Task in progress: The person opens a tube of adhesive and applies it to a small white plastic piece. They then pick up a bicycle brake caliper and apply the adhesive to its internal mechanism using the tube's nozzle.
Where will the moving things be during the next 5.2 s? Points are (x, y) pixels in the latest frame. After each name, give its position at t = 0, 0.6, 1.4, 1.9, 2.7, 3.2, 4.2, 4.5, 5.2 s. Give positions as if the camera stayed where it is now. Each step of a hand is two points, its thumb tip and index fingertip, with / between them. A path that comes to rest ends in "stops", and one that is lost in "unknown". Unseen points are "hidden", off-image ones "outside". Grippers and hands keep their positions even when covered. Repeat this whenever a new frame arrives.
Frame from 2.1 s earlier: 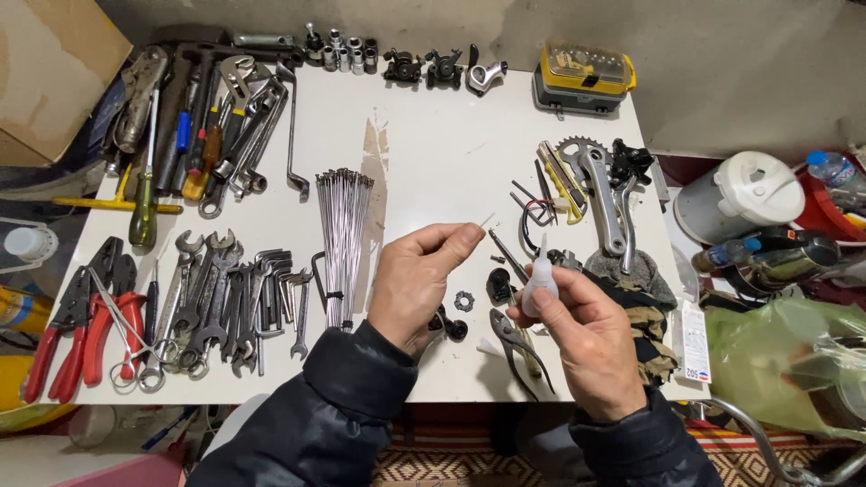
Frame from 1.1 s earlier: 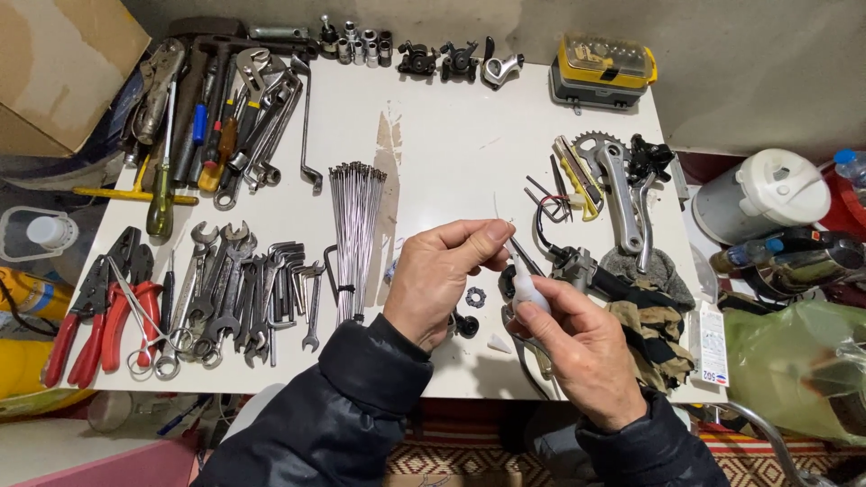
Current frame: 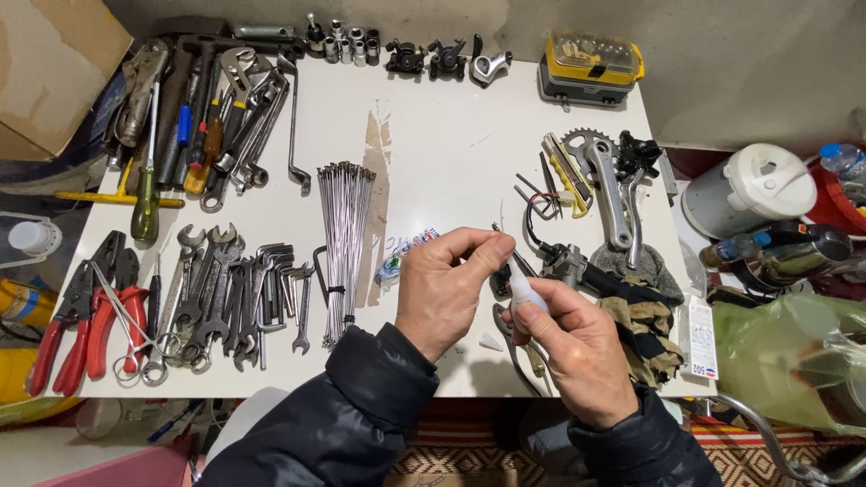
white plastic glue bottle: (525, 300) (527, 304) (581, 291) (558, 285) (546, 292) (551, 295) (551, 299) (560, 299) (562, 304)
thin translucent nozzle tip: (502, 223) (504, 224) (616, 241) (579, 240) (556, 243) (556, 243) (554, 242) (571, 246) (555, 240)
silver and black bicycle brake part: (428, 333) (428, 333) (428, 333) (428, 333) (418, 322) (427, 320) (437, 322) (424, 272) (421, 275)
left hand: (505, 246)/(508, 247) (511, 252)/(517, 245) (429, 262)/(435, 257) (427, 307)/(431, 297) (429, 328)/(399, 310) (435, 327)/(409, 319) (459, 319)/(432, 295) (445, 245)/(447, 247) (433, 215)/(449, 228)
right hand: (523, 312)/(512, 286) (529, 312)/(509, 291) (574, 311)/(579, 290) (541, 297)/(552, 269) (543, 310)/(540, 276) (537, 311)/(544, 278) (548, 313)/(544, 286) (558, 316)/(552, 284) (566, 328)/(565, 254)

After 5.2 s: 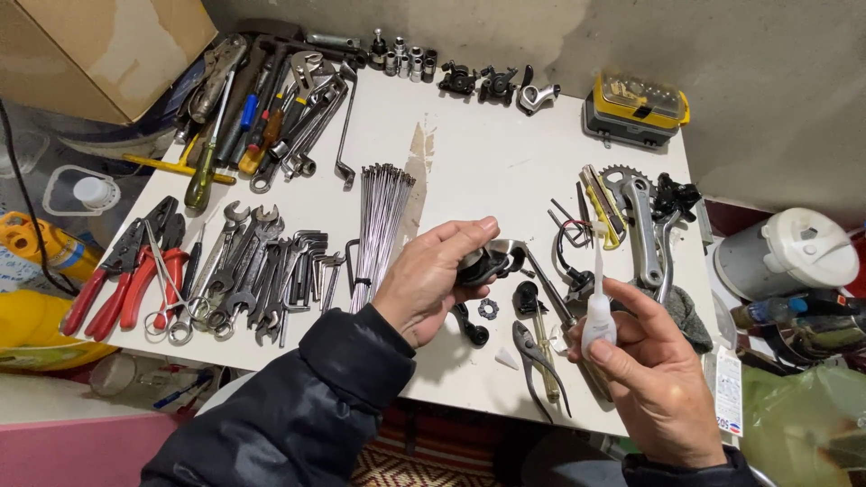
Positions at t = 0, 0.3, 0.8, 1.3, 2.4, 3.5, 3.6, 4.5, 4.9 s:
white plastic glue bottle: (598, 327) (600, 327) (602, 324) (604, 324) (604, 328) (656, 329) (675, 326) (725, 333) (719, 328)
thin translucent nozzle tip: (598, 264) (601, 262) (606, 260) (606, 258) (599, 259) (628, 246) (647, 242) (632, 287) (615, 289)
silver and black bicycle brake part: (484, 264) (487, 257) (499, 253) (505, 247) (482, 250) (498, 251) (497, 253) (504, 267) (512, 268)
left hand: (485, 223)/(497, 238) (491, 239)/(498, 229) (474, 209)/(507, 235) (483, 223)/(511, 238) (473, 221)/(499, 243) (500, 283)/(505, 210) (500, 285)/(496, 214) (525, 294)/(518, 255) (512, 302)/(517, 253)
right hand: (600, 351)/(606, 279) (603, 349)/(604, 282) (606, 350)/(608, 288) (611, 348)/(608, 288) (613, 350)/(610, 289) (636, 381)/(661, 314) (652, 377)/(680, 308) (796, 357)/(737, 309) (764, 347)/(721, 303)

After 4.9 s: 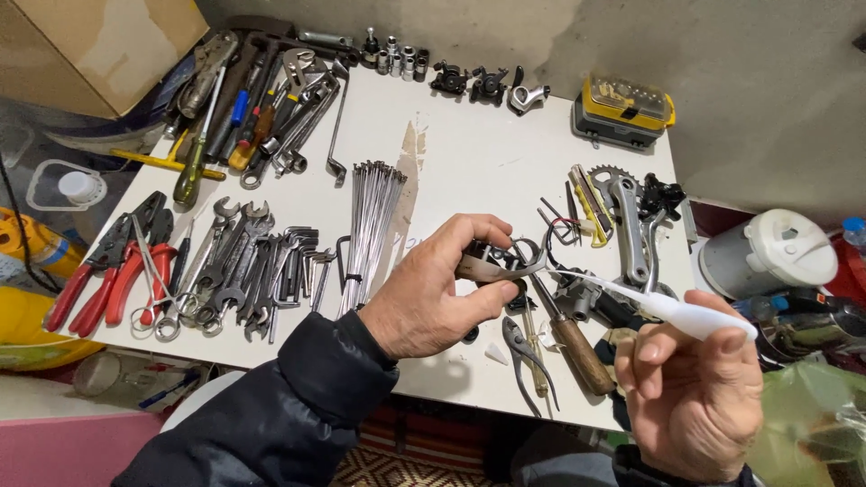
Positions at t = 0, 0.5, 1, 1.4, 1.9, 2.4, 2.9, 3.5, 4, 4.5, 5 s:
white plastic glue bottle: (697, 319) (701, 325) (706, 333) (693, 337) (688, 339) stops
thin translucent nozzle tip: (599, 283) (597, 296) (596, 289) (593, 293) (589, 295) stops
silver and black bicycle brake part: (499, 261) (503, 266) (511, 274) (514, 278) stops
left hand: (500, 296)/(505, 248) (499, 298)/(509, 252) (510, 307)/(517, 266) (513, 313)/(519, 266) stops
right hand: (739, 337)/(699, 295) (742, 333)/(699, 300) (712, 339)/(707, 311) (690, 343)/(698, 319) (685, 346)/(692, 320) (681, 345)/(690, 323) stops

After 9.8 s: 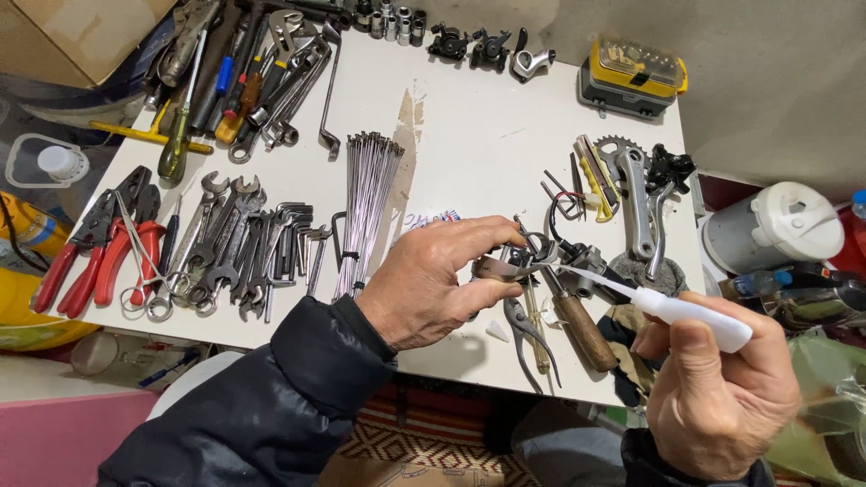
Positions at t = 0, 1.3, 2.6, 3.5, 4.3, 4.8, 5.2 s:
white plastic glue bottle: (693, 319) (689, 319) (692, 321) (700, 323) (691, 298) stops
thin translucent nozzle tip: (590, 275) (587, 276) (589, 277) (594, 277) (624, 254) (609, 260) (602, 261)
left hand: (507, 296)/(522, 247) (507, 295)/(521, 247) (509, 297)/(521, 248) (510, 296)/(522, 250) (504, 285)/(499, 236) (506, 278)/(501, 243) (501, 277)/(498, 240)
right hand: (686, 326)/(696, 306) (680, 326)/(692, 307) (684, 328)/(696, 306) (695, 327)/(704, 308) (714, 302)/(683, 285) (712, 309)/(684, 284) (709, 312)/(692, 289)

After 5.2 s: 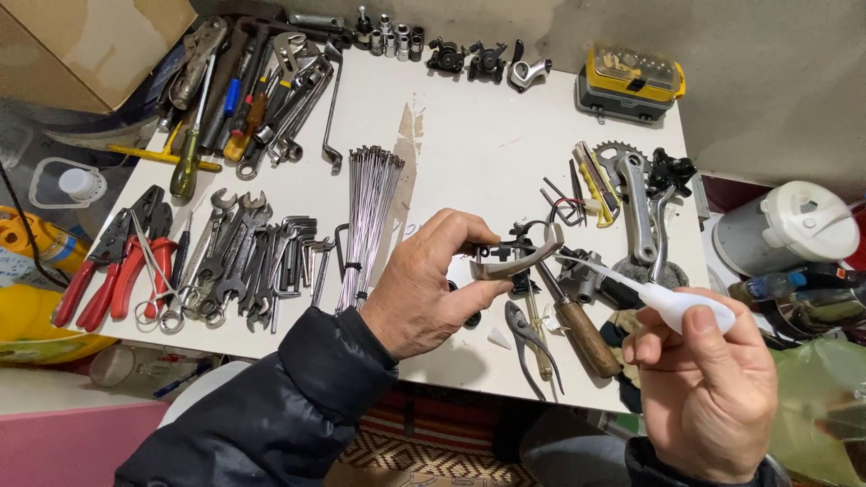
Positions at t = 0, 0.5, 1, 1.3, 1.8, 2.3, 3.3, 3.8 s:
white plastic glue bottle: (686, 308) (681, 322) (674, 322) stops
thin translucent nozzle tip: (599, 268) (589, 276) (584, 279) stops
right hand: (707, 317)/(689, 294) (681, 328)/(691, 304) (667, 331)/(682, 306) stops

